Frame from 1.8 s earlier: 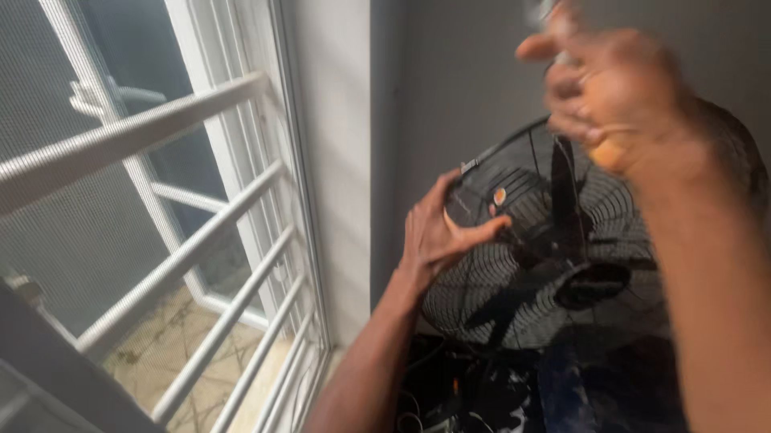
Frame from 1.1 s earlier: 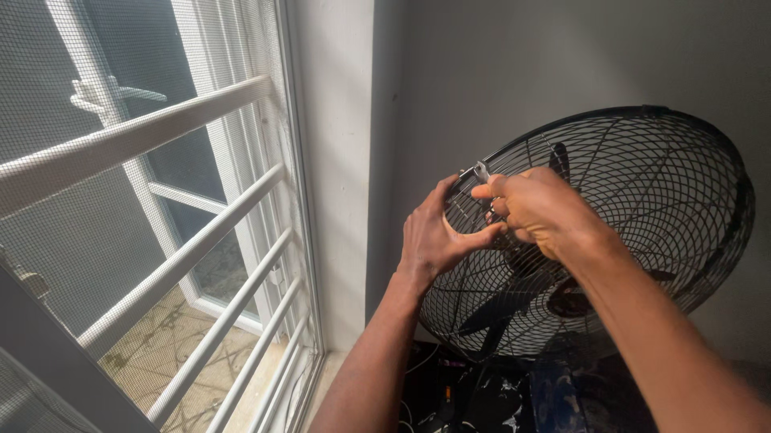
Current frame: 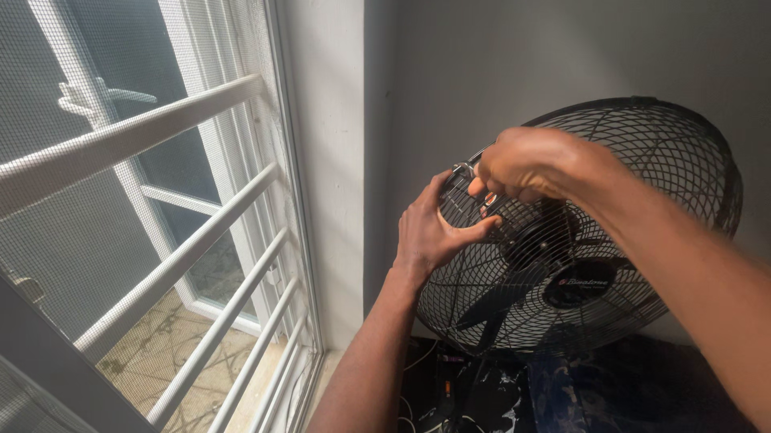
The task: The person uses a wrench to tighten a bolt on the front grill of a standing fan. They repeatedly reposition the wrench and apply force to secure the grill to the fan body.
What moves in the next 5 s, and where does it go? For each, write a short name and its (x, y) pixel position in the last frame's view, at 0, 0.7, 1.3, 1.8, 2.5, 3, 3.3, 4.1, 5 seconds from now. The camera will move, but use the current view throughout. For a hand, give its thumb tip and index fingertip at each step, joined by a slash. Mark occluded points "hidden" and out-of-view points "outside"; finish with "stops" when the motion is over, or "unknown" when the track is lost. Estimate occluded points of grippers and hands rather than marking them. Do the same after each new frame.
silver open-ended wrench: (479, 183) (477, 198) (488, 209) (478, 214) (478, 201) (474, 192) (475, 198) (440, 193) (400, 200)
left hand: (499, 225)/(457, 173) (488, 230)/(457, 177) (495, 231)/(452, 174) (495, 226)/(457, 175) (494, 231)/(449, 174) (487, 225)/(451, 175) (489, 225)/(451, 174) (480, 231)/(458, 202) (407, 199)/(405, 198)
right hand: (492, 177)/(486, 196) (473, 185)/(470, 214) (485, 191)/(460, 204) (477, 198)/(467, 207) (479, 183)/(459, 190) (476, 180)/(465, 204) (474, 185)/(465, 211) (440, 174)/(419, 183) (468, 139)/(487, 138)

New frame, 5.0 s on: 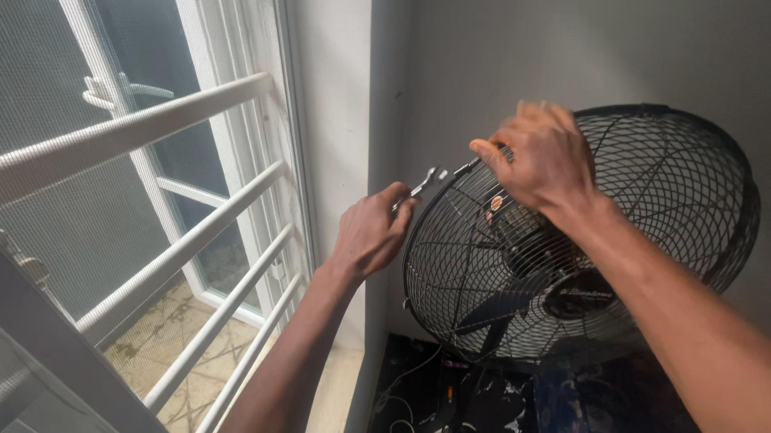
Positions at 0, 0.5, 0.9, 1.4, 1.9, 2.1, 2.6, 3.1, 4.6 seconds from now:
silver open-ended wrench: (404, 201) (414, 178) (410, 195) (415, 192) (427, 201) (428, 201) (422, 194) (435, 206) (439, 187)
left hand: (409, 199)/(409, 199) (400, 179)/(416, 186) (417, 190)/(419, 194) (421, 189)/(426, 189) (426, 198)/(429, 189) (431, 202)/(432, 191) (428, 186)/(429, 181) (437, 200)/(437, 193) (440, 181)/(459, 174)
right hand: (473, 141)/(493, 141) (472, 147)/(495, 153) (473, 146)/(494, 157) (484, 147)/(496, 161) (488, 151)/(498, 164) (489, 152)/(499, 163) (489, 149)/(498, 158) (490, 152)/(499, 162) (485, 147)/(495, 154)

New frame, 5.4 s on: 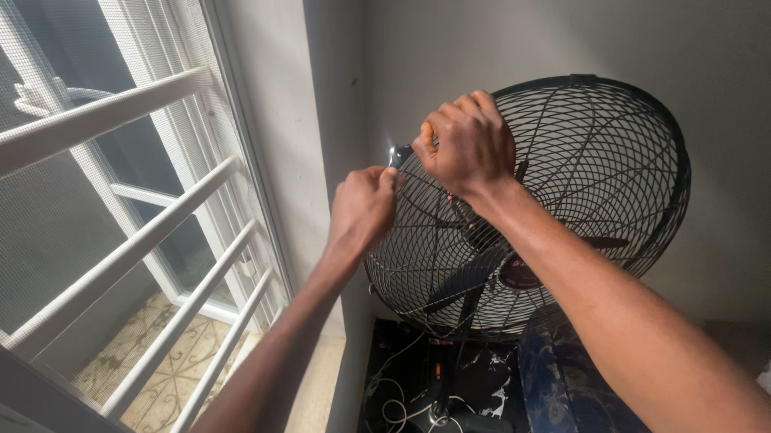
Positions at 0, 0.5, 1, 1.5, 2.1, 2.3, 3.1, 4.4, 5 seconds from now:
silver open-ended wrench: (388, 178) (364, 147) (368, 160) (376, 179) (371, 163) (373, 166) (394, 198) (420, 185) (420, 187)
left hand: (390, 166)/(398, 179) (359, 159)/(366, 151) (361, 163)/(372, 166) (381, 175)/(378, 171) (378, 158)/(381, 160) (384, 158)/(381, 161) (384, 178)/(382, 181) (415, 151)/(414, 173) (403, 144)/(416, 156)
right hand: (429, 126)/(438, 130) (428, 125)/(436, 133) (427, 126)/(435, 131) (427, 129)/(436, 134) (426, 131)/(434, 136) (425, 127)/(427, 130) (401, 213)/(383, 227) (434, 188)/(410, 214) (431, 195)/(417, 245)

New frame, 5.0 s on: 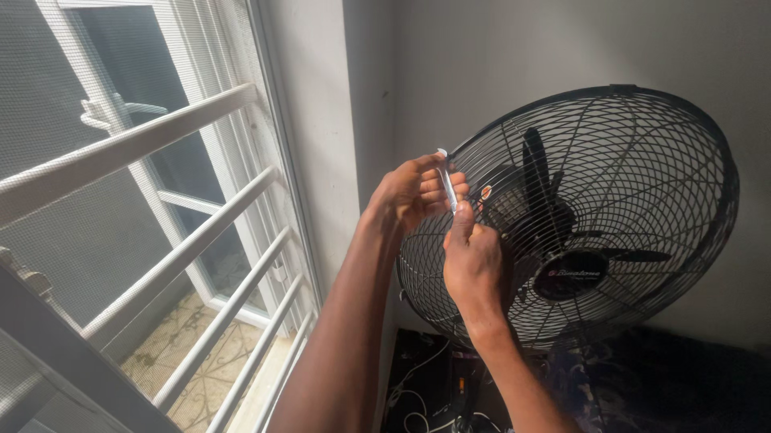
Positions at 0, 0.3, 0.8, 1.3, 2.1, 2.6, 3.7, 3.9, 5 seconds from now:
silver open-ended wrench: (452, 196) (446, 194) (448, 189) (443, 188) (439, 190) (442, 195) (443, 217) (457, 204) (430, 267)
left hand: (435, 153)/(447, 165) (432, 152)/(454, 168) (434, 158)/(456, 164) (441, 154)/(446, 158) (437, 151)/(447, 154) (437, 146)/(451, 149) (434, 166)/(452, 190) (443, 164)/(462, 179) (419, 243)/(437, 251)
right hand: (464, 203)/(448, 253) (447, 207)/(444, 238) (448, 200)/(454, 233) (450, 194)/(432, 237) (447, 193)/(439, 248) (446, 201)/(434, 240) (460, 233)/(436, 274) (472, 222)/(443, 263) (444, 292)/(428, 306)

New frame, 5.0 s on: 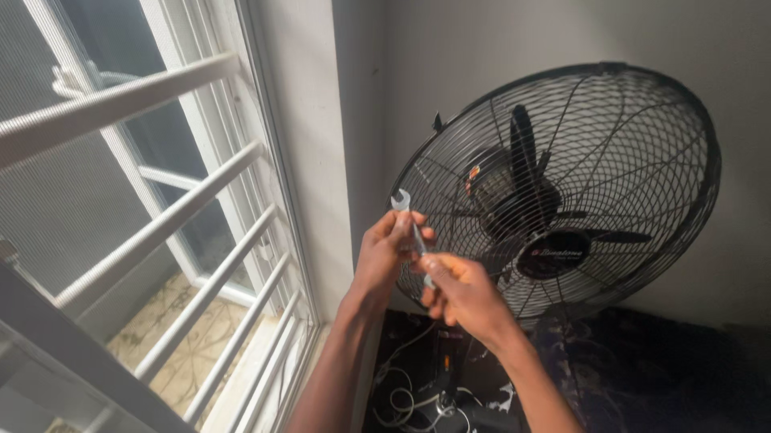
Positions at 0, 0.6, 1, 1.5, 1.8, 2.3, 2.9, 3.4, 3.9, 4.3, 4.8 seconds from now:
silver open-ended wrench: (417, 237) (408, 298) (406, 304) (404, 301) (399, 302) (401, 298) stops
left hand: (407, 213)/(425, 221) (407, 287)/(416, 293) (407, 293)/(416, 303) (402, 286)/(410, 293) (395, 280)/(400, 286) (397, 283)/(399, 289) (400, 279)/(398, 286) (392, 279)/(396, 280) (396, 277)/(407, 280) (402, 275)/(396, 278) (394, 276)/(395, 274)
right hand: (430, 261)/(415, 275) (413, 297)/(408, 316) (411, 307)/(406, 318) (404, 301)/(394, 307) (400, 317)/(395, 303) (404, 323)/(398, 311) (403, 315)/(401, 303) (406, 298)/(392, 297) (405, 286)/(394, 300) (406, 290)/(398, 288) (411, 288)/(397, 304)

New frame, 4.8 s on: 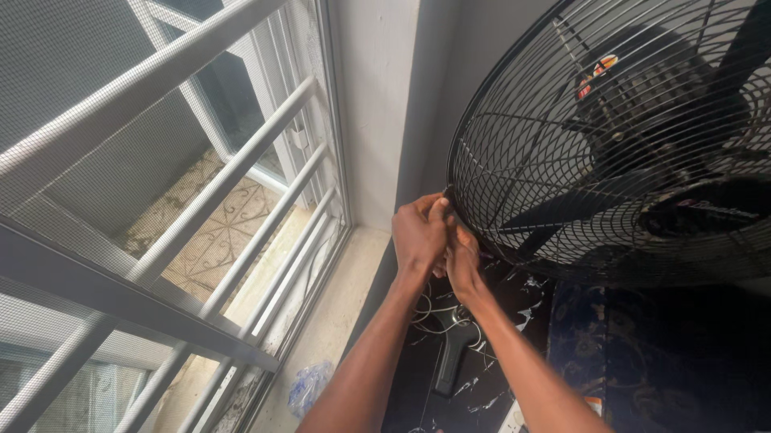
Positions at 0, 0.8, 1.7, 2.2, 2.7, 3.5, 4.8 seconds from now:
silver open-ended wrench: (445, 221) (439, 233) (432, 232) (443, 235) (436, 225) (432, 218) (412, 214)
left hand: (441, 200)/(440, 198) (442, 208)/(446, 207) (429, 209)/(448, 218) (448, 218)/(450, 225) (440, 210)/(438, 211) (437, 205)/(439, 203) (415, 219)/(426, 213)
right hand: (454, 217)/(434, 231) (435, 242)/(434, 230) (433, 256)/(433, 249) (443, 251)/(430, 239) (429, 236)/(416, 235) (433, 219)/(422, 220) (588, 133)/(596, 88)

